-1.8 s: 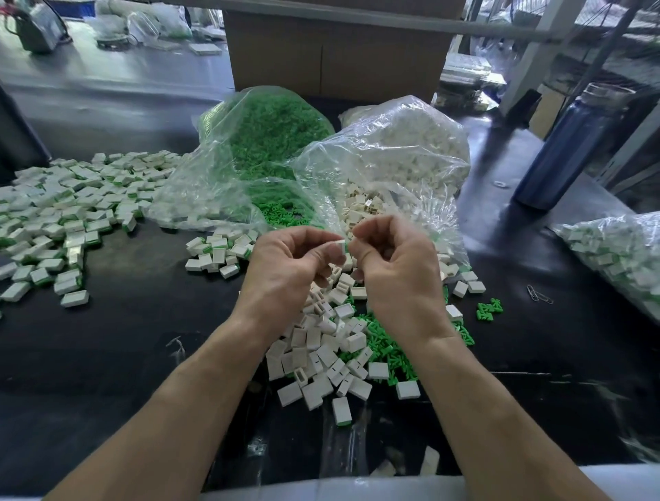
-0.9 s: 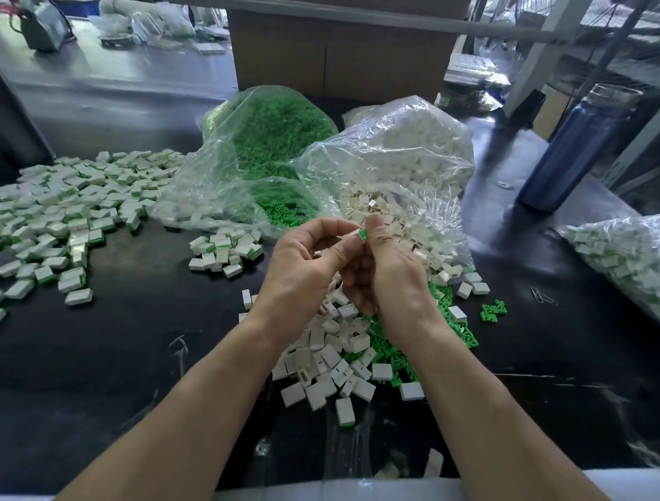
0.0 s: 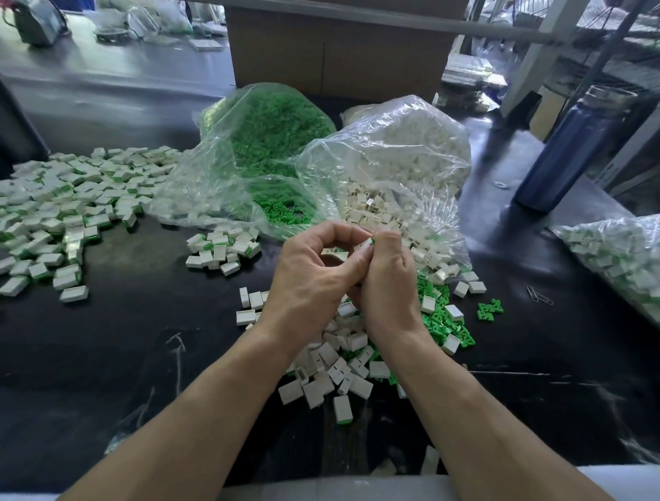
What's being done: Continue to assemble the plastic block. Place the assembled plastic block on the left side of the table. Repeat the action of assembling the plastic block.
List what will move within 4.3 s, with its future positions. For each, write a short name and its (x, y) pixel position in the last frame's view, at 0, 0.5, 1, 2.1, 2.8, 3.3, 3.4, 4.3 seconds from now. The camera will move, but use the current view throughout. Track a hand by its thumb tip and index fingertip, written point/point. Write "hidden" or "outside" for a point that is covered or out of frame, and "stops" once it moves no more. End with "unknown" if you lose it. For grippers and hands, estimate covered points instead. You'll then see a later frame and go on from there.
white and green plastic block: (366, 243) (363, 243) (340, 236) hidden hidden hidden hidden hidden
white plastic block: hidden hidden hidden hidden (307, 259) (327, 241) (327, 239) (337, 238)
small green plastic insert: hidden hidden hidden hidden (349, 257) (353, 242) (351, 238) (348, 234)
left hand: (369, 248)/(370, 246) (367, 247)/(369, 245) (344, 241)/(342, 236) (319, 253)/(317, 248) (325, 250)/(326, 242) (329, 250)/(332, 229) (331, 247)/(335, 230) (334, 239)/(352, 225)
right hand: (378, 228)/(331, 235) (376, 227)/(328, 234) (349, 231)/(346, 245) (355, 245)/(342, 237) (349, 258)/(354, 249) (352, 244)/(356, 241) (350, 241)/(355, 238) (354, 233)/(348, 226)

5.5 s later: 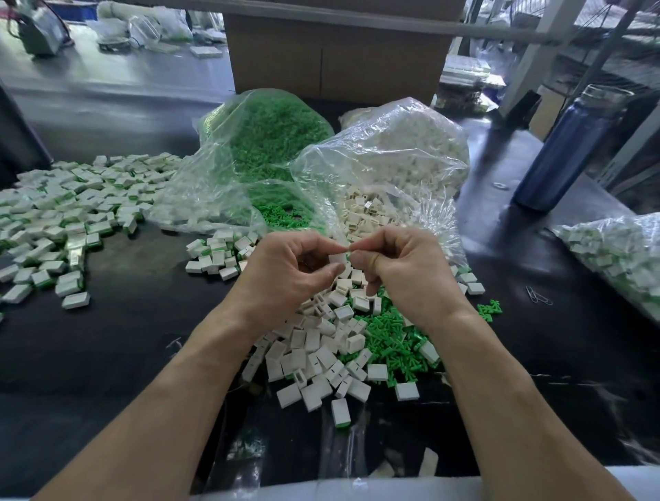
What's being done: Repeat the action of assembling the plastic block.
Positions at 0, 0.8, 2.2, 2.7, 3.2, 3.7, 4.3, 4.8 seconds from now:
white plastic block: (338, 259) (342, 266) (330, 247) (340, 240) (357, 239) (361, 245) stops
small green plastic insert: (349, 255) (352, 260) (335, 246) (346, 236) (364, 237) (368, 242) (370, 243) (364, 243)
left hand: (341, 268)/(346, 254) (347, 275)/(352, 255) (322, 252)/(330, 250) (334, 243)/(341, 242) (352, 247)/(355, 239) (366, 252)/(362, 252) stops
right hand: (355, 258)/(353, 258) (355, 266)/(356, 263) (342, 249)/(344, 254) (356, 234)/(345, 245) (374, 211)/(330, 269) (372, 220)/(325, 241) (374, 226)/(336, 248) (374, 230)/(330, 255)

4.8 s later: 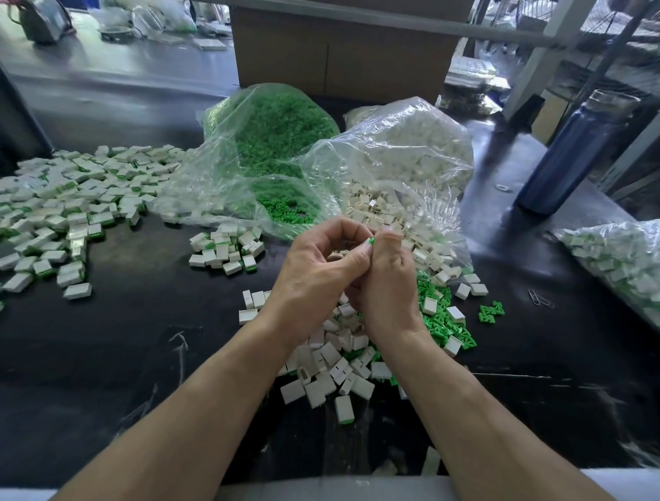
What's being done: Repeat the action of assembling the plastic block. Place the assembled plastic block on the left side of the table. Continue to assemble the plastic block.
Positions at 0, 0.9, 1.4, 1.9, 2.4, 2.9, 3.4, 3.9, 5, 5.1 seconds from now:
white plastic block: (367, 243) (347, 224) (327, 247) hidden hidden hidden hidden hidden hidden hidden
small green plastic insert: (371, 241) (351, 224) hidden hidden hidden hidden hidden hidden hidden hidden
white plastic block: hidden hidden hidden hidden hidden hidden hidden (336, 273) (332, 232) (333, 232)
left hand: (371, 247)/(373, 249) (347, 231)/(348, 228) (327, 246)/(331, 243) (230, 226)/(232, 216) (296, 253)/(302, 253) (329, 257)/(321, 269) (348, 264)/(334, 275) (339, 266)/(335, 272) (324, 235)/(339, 231) (326, 237)/(340, 232)
right hand: (381, 228)/(336, 252) (378, 212)/(355, 229) (354, 233)/(350, 239) (369, 252)/(369, 264) (380, 295)/(380, 288) (377, 296)/(382, 295) (382, 295)/(382, 294) (380, 290)/(385, 281) (367, 281)/(376, 276) (369, 282)/(375, 278)

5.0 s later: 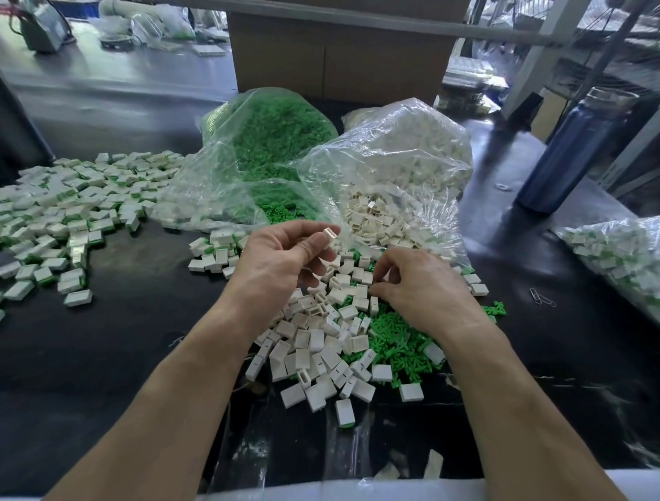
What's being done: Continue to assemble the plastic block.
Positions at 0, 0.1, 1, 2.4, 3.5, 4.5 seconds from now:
white plastic block: (330, 234) (331, 235) (337, 242) (336, 243) (343, 250) (342, 247)
small green plastic insert: hidden hidden (360, 243) (347, 244) stops
left hand: (322, 237)/(338, 234) (325, 240)/(339, 235) (335, 246)/(344, 237) (339, 253)/(343, 233) (343, 253)/(343, 251) (340, 251)/(342, 249)
right hand: (366, 283)/(376, 277) (368, 284)/(375, 280) (367, 241)/(365, 235) (353, 248)/(351, 240) stops

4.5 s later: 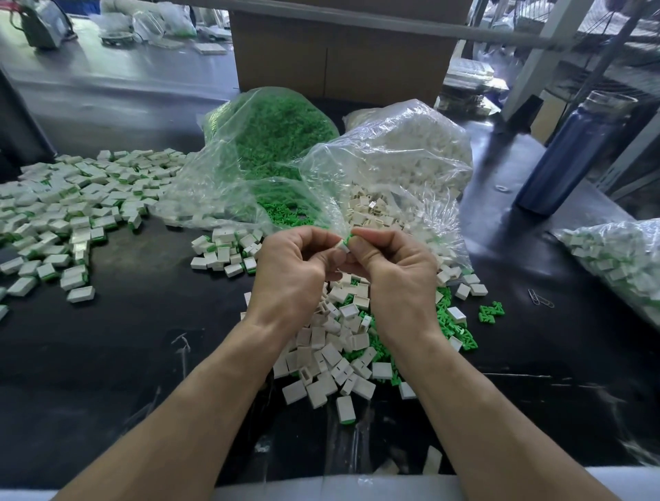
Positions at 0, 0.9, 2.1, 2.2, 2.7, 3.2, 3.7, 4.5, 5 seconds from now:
white plastic block: (343, 246) (339, 242) (345, 246) (346, 243) (356, 237) (370, 246) (373, 243) (376, 241) (353, 233)
small green plastic insert: (349, 241) (349, 241) hidden hidden (363, 234) (374, 244) (381, 240) (383, 239) hidden
left hand: (342, 250)/(344, 248) (343, 248)/(342, 228) (338, 244)/(348, 228) (340, 243)/(351, 227) (360, 249)/(359, 239) (376, 254)/(375, 248) (378, 246)/(373, 244) (374, 247)/(372, 246) (355, 240)/(352, 239)
right hand: (353, 243)/(352, 237) (356, 240)/(356, 246) (352, 245)/(352, 246) (353, 244)/(351, 244) (376, 215)/(330, 257) (382, 217)/(329, 240) (387, 220)/(339, 240) (392, 219)/(349, 245) (362, 230)/(356, 234)

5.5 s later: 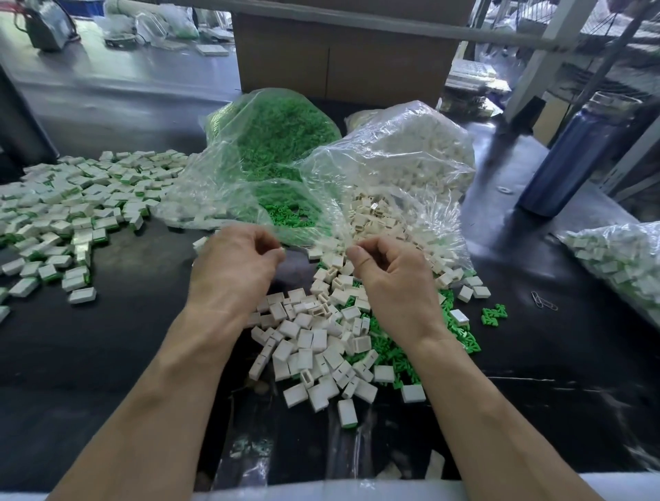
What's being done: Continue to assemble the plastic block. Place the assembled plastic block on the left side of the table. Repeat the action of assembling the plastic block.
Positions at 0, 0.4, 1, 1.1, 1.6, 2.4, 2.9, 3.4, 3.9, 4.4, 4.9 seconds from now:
white plastic block: hidden hidden hidden hidden (329, 271) (332, 254) (342, 244) (339, 244) (340, 234) (344, 232) (344, 238)
small green plastic insert: hidden hidden hidden hidden hidden hidden (348, 243) (360, 237) (349, 239) (350, 238) (356, 231)
left hand: (282, 249)/(281, 255) (240, 237)/(244, 222) (332, 269)/(323, 276) (332, 268)/(323, 276) (331, 267)/(326, 272) (337, 255)/(335, 245) (348, 249)/(346, 240) (351, 255)/(343, 233) (350, 245)/(342, 226) (340, 236)/(351, 222) (347, 241)/(346, 232)
right hand: (351, 246)/(348, 258) (358, 250)/(356, 263) (352, 274)/(353, 276) (350, 277)/(354, 278) (347, 275)/(352, 276) (359, 254)/(352, 246) (350, 241)/(350, 241) (368, 235)/(365, 226) (356, 240)/(355, 237) (357, 238)/(355, 237) (364, 231)/(363, 227)

